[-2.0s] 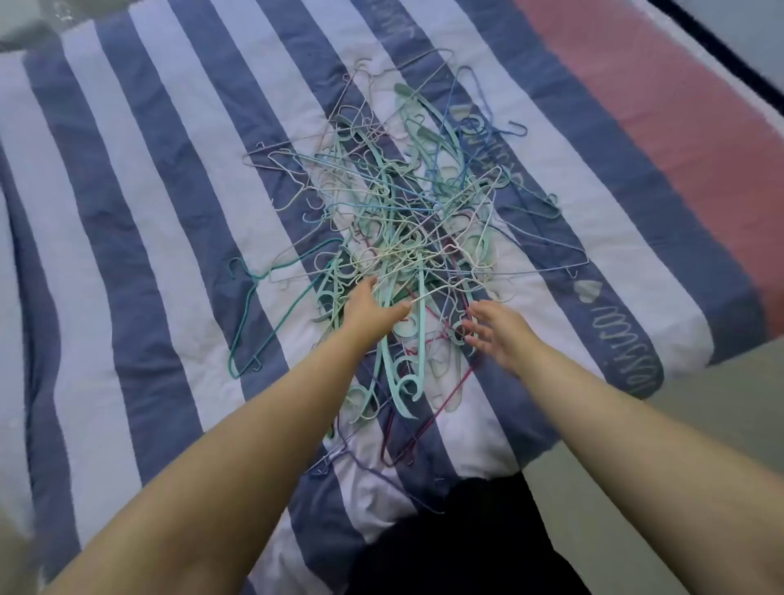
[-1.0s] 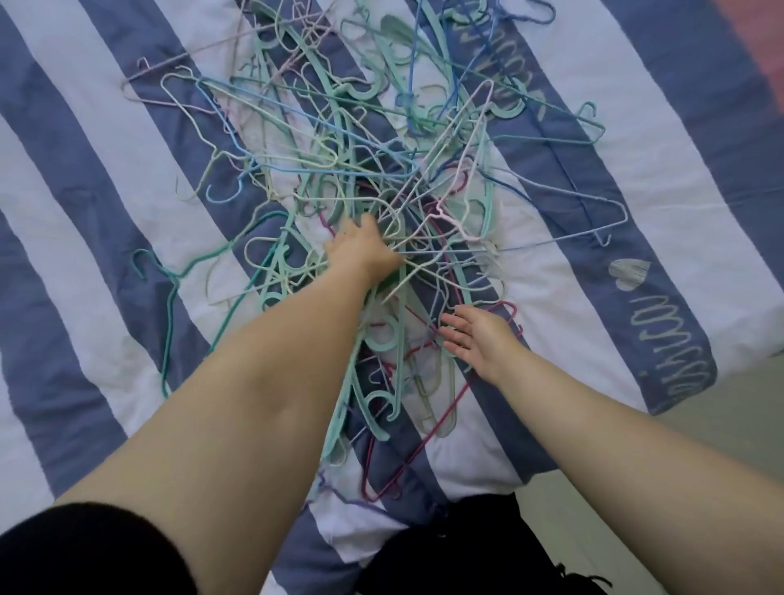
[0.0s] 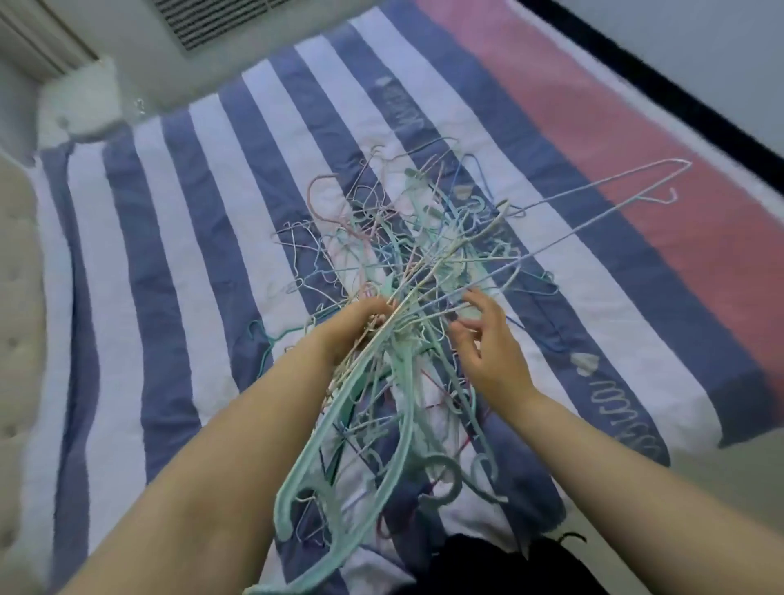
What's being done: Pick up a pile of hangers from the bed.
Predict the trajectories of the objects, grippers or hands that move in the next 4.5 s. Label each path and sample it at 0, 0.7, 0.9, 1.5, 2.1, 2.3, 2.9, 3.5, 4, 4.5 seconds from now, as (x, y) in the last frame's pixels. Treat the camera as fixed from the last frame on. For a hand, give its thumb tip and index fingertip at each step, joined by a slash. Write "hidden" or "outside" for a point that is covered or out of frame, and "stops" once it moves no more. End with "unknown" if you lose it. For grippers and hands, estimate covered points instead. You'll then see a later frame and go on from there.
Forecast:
bunch of hangers: (394, 337) (348, 278) (327, 274) (290, 335) (285, 323) (292, 329) (265, 359) (246, 372) (239, 385) (232, 374)
pale green wire hanger: hidden hidden hidden hidden hidden hidden hidden (243, 477) (242, 495) (186, 526)
mint green plastic hanger: (349, 466) outside outside outside outside outside outside outside outside outside
cream wire hanger: (423, 288) (320, 248) (222, 204) (161, 279) (79, 309) (84, 314) (65, 345) outside outside outside
light blue wire hanger: (539, 233) (517, 96) outside (195, 99) (58, 163) (55, 150) (119, 30) outside outside outside
left hand: (399, 312)/(396, 316) (281, 260)/(309, 251) (231, 279)/(255, 282) (222, 313)/(238, 323) (165, 330)/(215, 296) (173, 366)/(224, 307) (164, 411)/(197, 365) (87, 466)/(117, 429) (2, 547)/(136, 442) (7, 493)/(132, 417)
right hand: (452, 323)/(457, 296) (291, 221)/(287, 239) (213, 213)/(274, 223) (7, 298)/(145, 278) (270, 303)/(295, 311) (253, 296)/(251, 307) (155, 328)/(205, 391) (127, 351)/(172, 350) (90, 356)/(166, 347) (38, 309)/(110, 378)

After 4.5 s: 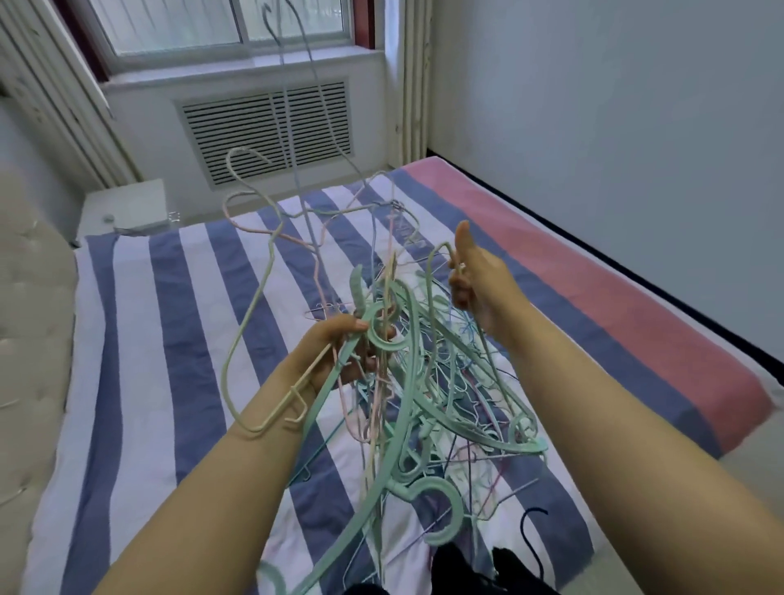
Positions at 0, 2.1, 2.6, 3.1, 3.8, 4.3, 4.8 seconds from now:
bunch of hangers: (382, 350) hidden hidden (298, 343) (264, 327) (292, 325) (326, 326)
pale green wire hanger: (472, 343) hidden (556, 442) (488, 395) (489, 364) (550, 293) (523, 314)
mint green plastic hanger: (355, 442) hidden hidden (350, 466) (323, 421) (331, 425) (345, 434)
cream wire hanger: (294, 307) hidden hidden (185, 383) (169, 337) (193, 321) (245, 299)
light blue wire hanger: (318, 159) hidden hidden (139, 292) (110, 287) (144, 259) (236, 252)
right hand: (460, 223)/(450, 265) (527, 502)/(568, 431) (546, 403)/(540, 424) (454, 327)/(453, 325) (503, 299)/(493, 290) (640, 234)/(628, 252) (649, 338)/(650, 334)

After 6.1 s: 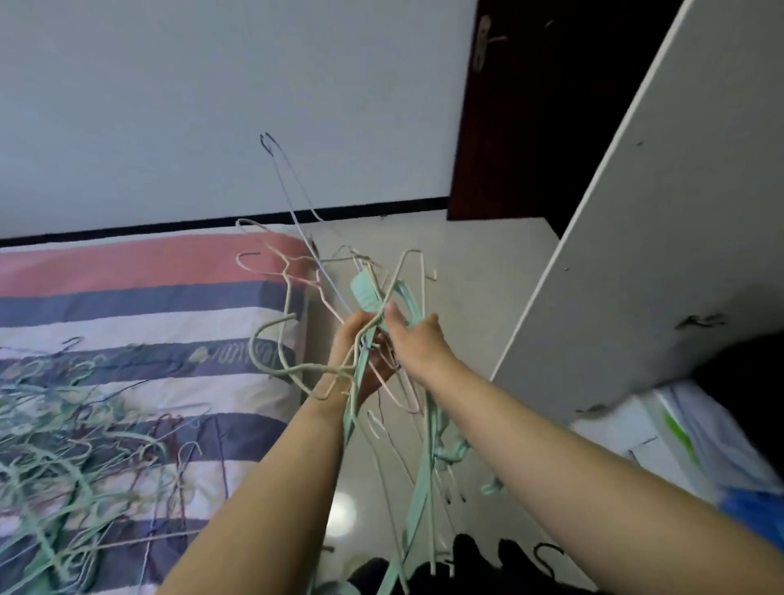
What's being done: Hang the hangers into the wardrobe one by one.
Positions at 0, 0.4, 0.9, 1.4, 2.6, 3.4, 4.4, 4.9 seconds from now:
bunch of hangers: (382, 350) (438, 319) (525, 314) (720, 319) outside outside outside outside
pale green wire hanger: (392, 393) (457, 376) (642, 359) outside hidden hidden hidden hidden
mint green plastic hanger: (398, 448) (428, 427) (537, 419) outside outside outside outside outside
cream wire hanger: (316, 313) (376, 279) (474, 248) (702, 262) outside outside outside outside
light blue wire hanger: (316, 239) (369, 209) (448, 145) (637, 151) outside outside outside outside
left hand: (384, 314)/(392, 311) (438, 283)/(441, 286) (534, 274)/(526, 283) (735, 282)/(688, 296) outside outside outside outside
right hand: (384, 302)/(428, 317) (410, 411)/(483, 336) (610, 383)/(666, 354) outside unknown

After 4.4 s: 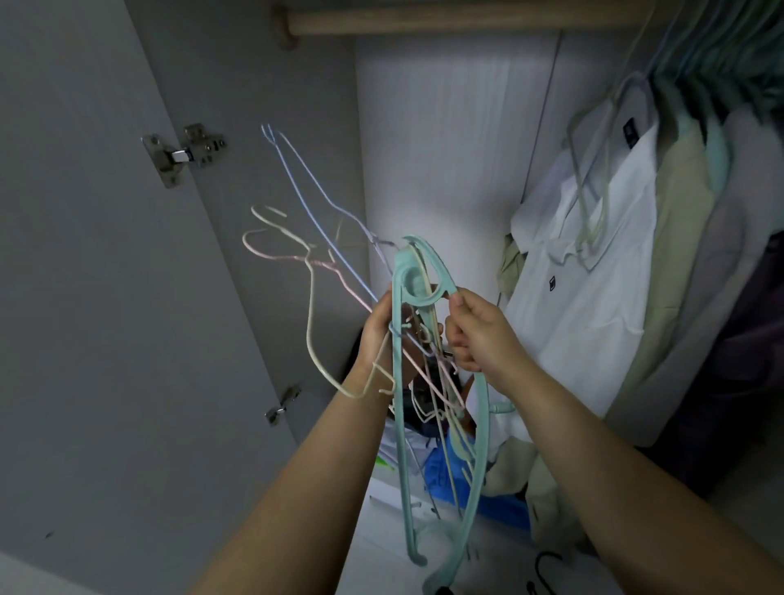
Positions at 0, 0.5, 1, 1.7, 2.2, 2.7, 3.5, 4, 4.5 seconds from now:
bunch of hangers: (414, 350) (412, 360) (408, 346) (399, 350) (404, 333) (412, 364) (376, 363) (361, 351) (359, 335)
mint green plastic hanger: (443, 411) (440, 406) (462, 426) (515, 448) (475, 440) (477, 398) (458, 388) (469, 354) (474, 372)
cream wire hanger: (343, 319) (341, 308) (346, 291) (346, 294) (347, 289) (350, 313) (307, 318) (396, 343) (391, 345)
light blue wire hanger: (337, 233) (340, 247) (322, 206) (407, 196) (350, 186) (413, 206) (402, 304) (369, 309) (368, 293)
left hand: (412, 287)/(442, 299) (414, 295)/(436, 304) (404, 270)/(428, 288) (411, 290)/(405, 298) (418, 278)/(432, 290) (415, 291)/(442, 300) (369, 300)/(374, 316) (365, 294)/(365, 307) (369, 280)/(365, 294)
right hand: (448, 293)/(442, 314) (451, 294)/(429, 279) (465, 292)/(447, 303) (496, 292)/(490, 301) (454, 312)/(454, 320) (466, 301)/(480, 269) (458, 306)/(457, 312) (504, 295)/(482, 295) (487, 351)/(478, 348)

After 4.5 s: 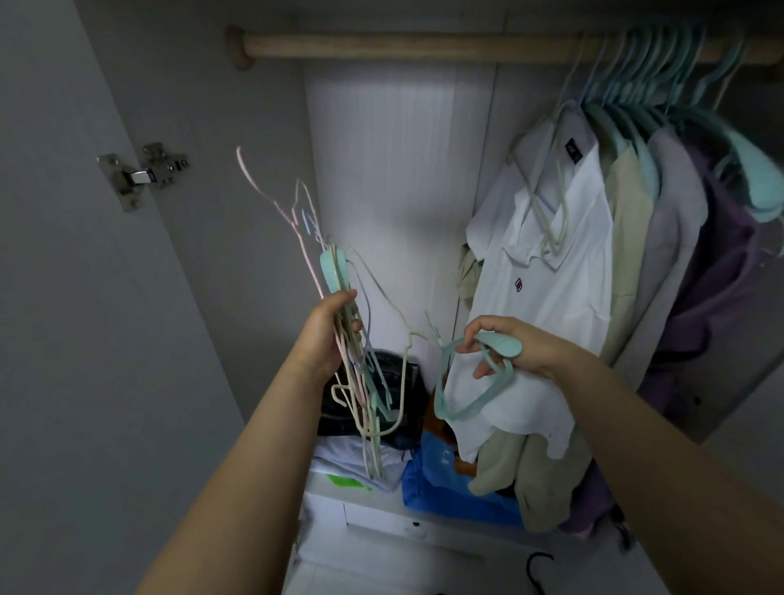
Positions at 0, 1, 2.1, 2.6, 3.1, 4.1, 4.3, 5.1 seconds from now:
bunch of hangers: (353, 350) (337, 339) (369, 284) (374, 302) (375, 324) (334, 336) (326, 336) (354, 309)
mint green plastic hanger: (468, 372) (472, 328) (551, 153) (579, 150) stops
cream wire hanger: (386, 356) (374, 344) (405, 286) (414, 295) (434, 238) (447, 250) (442, 259) (492, 146)
light blue wire hanger: (358, 307) hidden (376, 253) hidden hidden (355, 328) (343, 326) (368, 296)
left hand: (358, 294)/(354, 308) (348, 285)/(345, 290) (373, 231)/(370, 236) (369, 226)/(377, 252) (387, 277)/(385, 286) (331, 293)/(337, 297) (322, 291)/(331, 294) (355, 263)/(355, 262)
right hand: (476, 351)/(469, 348) (478, 315)/(463, 315) (558, 147)/(546, 133) (421, 311)/(411, 308) (464, 251)/(459, 247) (509, 252)/(488, 251) (510, 260)/(488, 257) (535, 132)/(522, 114)

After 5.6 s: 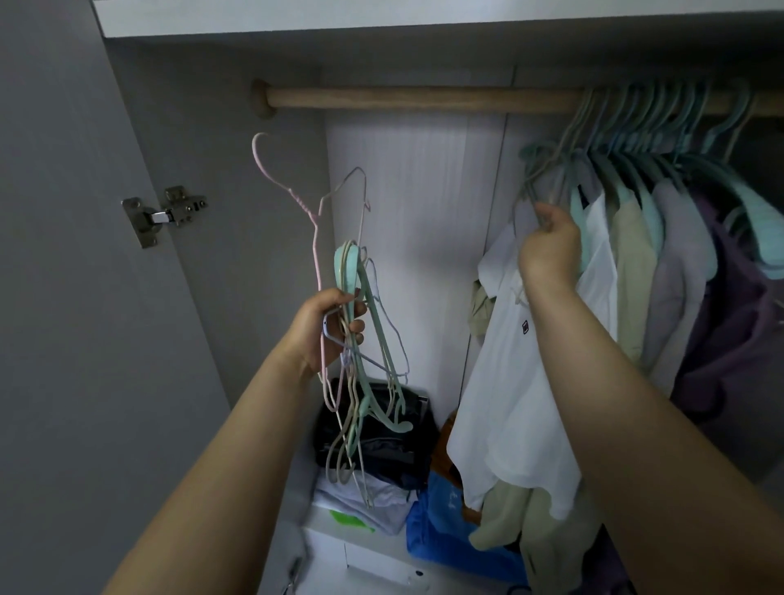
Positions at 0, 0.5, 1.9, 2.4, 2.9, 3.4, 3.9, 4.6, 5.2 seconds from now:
bunch of hangers: (355, 350) (346, 374) (352, 409) (342, 431) (318, 422) (318, 432) (315, 443) (344, 383) (361, 371)
cream wire hanger: (548, 196) (541, 250) stops
light blue wire hanger: (374, 334) (375, 343) (484, 271) (505, 297) (437, 348) (447, 422) (396, 435) (467, 190) (517, 199)
left hand: (355, 304)/(363, 301) (332, 322)/(344, 318) (355, 367)/(387, 367) (349, 393)/(358, 382) (310, 354)/(307, 357) (313, 361)/(307, 368) (314, 367)/(312, 375) (344, 313)/(341, 323) (359, 307)/(363, 306)
right hand: (547, 235)/(542, 204) (417, 351)/(418, 319) (438, 276)/(419, 296) (453, 320)/(439, 309) (449, 343)/(442, 343) (436, 427)/(433, 420) (393, 416)/(387, 417) (493, 228)/(491, 196) (534, 245)/(536, 218)

